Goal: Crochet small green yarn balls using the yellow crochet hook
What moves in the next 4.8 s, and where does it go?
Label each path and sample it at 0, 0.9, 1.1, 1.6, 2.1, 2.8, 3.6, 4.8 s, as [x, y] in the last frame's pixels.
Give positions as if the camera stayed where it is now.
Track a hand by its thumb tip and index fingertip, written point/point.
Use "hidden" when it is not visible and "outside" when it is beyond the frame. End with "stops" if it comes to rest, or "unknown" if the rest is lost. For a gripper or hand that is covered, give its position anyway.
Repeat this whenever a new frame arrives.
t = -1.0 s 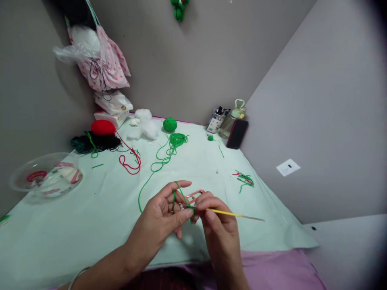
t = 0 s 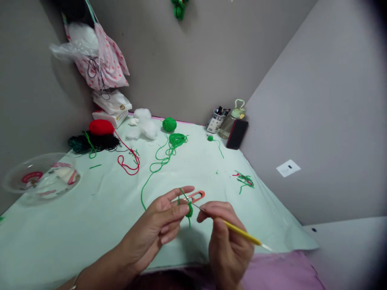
yellow crochet hook: [235, 229] [236, 220] [236, 214] [244, 236] [236, 215] [244, 249] [245, 227] [237, 216]
left hand: [195, 205]/[196, 190] [195, 209]/[195, 187] [193, 205]/[193, 185] [198, 206]/[201, 193] [198, 210]/[200, 194] [193, 213]/[199, 198] [196, 204]/[197, 191] [198, 210]/[201, 202]
right hand: [213, 217]/[203, 212] [212, 213]/[207, 213] [218, 210]/[211, 213] [213, 218]/[207, 214] [215, 210]/[209, 210] [211, 229]/[203, 224] [222, 217]/[214, 217] [219, 211]/[211, 213]

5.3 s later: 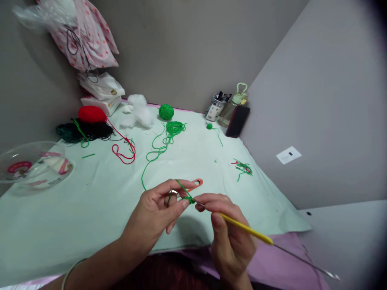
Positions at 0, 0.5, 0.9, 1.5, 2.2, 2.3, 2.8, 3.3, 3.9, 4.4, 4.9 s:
yellow crochet hook: [246, 228] [243, 229] [221, 241] [234, 207] [244, 227] [248, 228] [243, 210] [247, 225] [208, 253] [234, 211] [239, 208]
right hand: [213, 214]/[205, 210] [212, 210]/[202, 204] [197, 209]/[188, 201] [211, 199]/[204, 200] [215, 213]/[204, 210] [218, 213]/[207, 210] [222, 205]/[212, 208] [216, 214]/[206, 213] [198, 215]/[188, 209] [211, 201]/[204, 201] [218, 201]/[211, 202]

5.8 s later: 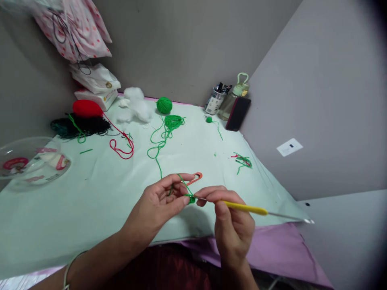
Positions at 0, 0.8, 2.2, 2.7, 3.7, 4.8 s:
yellow crochet hook: [243, 207] [237, 202] [240, 203] [246, 219] [233, 228] [222, 222]
left hand: [192, 196]/[196, 178] [196, 194]/[197, 179] [194, 193]/[197, 183] [190, 196]/[197, 185] [196, 193]/[194, 171] [193, 186]/[196, 176]
right hand: [217, 201]/[207, 202] [216, 195]/[206, 196] [217, 197]/[207, 197] [214, 207]/[205, 203] [205, 204]/[194, 199] [203, 197]/[193, 193]

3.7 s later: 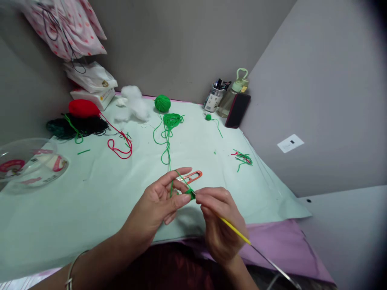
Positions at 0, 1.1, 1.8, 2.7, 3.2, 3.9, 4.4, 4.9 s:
yellow crochet hook: [233, 228] [222, 221] [238, 203] [236, 224] [234, 215] [233, 190] [199, 241] [224, 215]
left hand: [195, 193]/[192, 170] [192, 185]/[195, 175] [192, 188]/[187, 188] [195, 196]/[190, 193] [201, 199]/[196, 174] [192, 190]/[188, 169] [191, 190]/[188, 169] [192, 187]/[191, 171]
right hand: [204, 203]/[193, 199] [202, 196]/[192, 192] [213, 195]/[204, 194] [206, 206]/[197, 204] [206, 200]/[198, 198] [217, 188]/[207, 191] [192, 207]/[183, 199] [193, 196]/[185, 188]

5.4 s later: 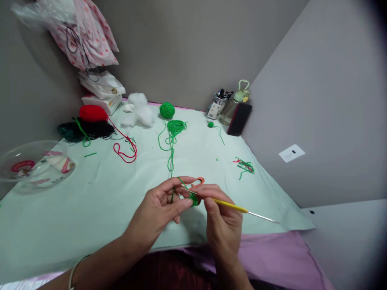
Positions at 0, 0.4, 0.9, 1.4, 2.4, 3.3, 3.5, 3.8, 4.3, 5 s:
yellow crochet hook: [229, 205] [236, 199] [206, 252] [226, 235] [239, 203] [234, 215] [211, 243] [238, 207] [237, 201] [239, 232]
right hand: [207, 195]/[199, 194] [219, 197]/[208, 200] [194, 216]/[186, 205] [199, 206]/[191, 198] [222, 200]/[210, 201] [210, 202]/[200, 200] [196, 209]/[190, 199] [215, 199]/[206, 198] [221, 198]/[208, 198] [208, 213]/[197, 207]

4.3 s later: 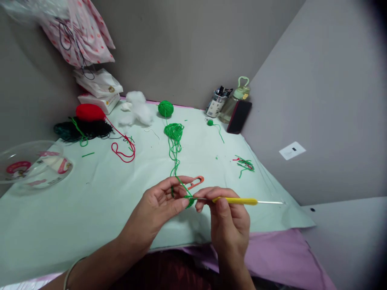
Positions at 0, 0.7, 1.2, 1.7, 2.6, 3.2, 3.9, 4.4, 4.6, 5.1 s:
yellow crochet hook: [236, 201] [238, 232] [240, 207] [242, 214] [238, 236] [232, 218] [236, 206] [232, 202] [232, 205] [241, 212]
small green crochet piece with working yarn: [190, 201] [188, 198] [189, 202] [183, 192] [190, 200] [192, 200] [187, 197] [191, 202] stops
right hand: [219, 198]/[207, 197] [206, 213]/[195, 207] [215, 200]/[204, 200] [211, 202]/[202, 197] [205, 214]/[194, 206] [200, 203]/[193, 196] [211, 197]/[202, 196] [214, 196]/[204, 199] [210, 197]/[201, 197] [218, 205]/[205, 203]

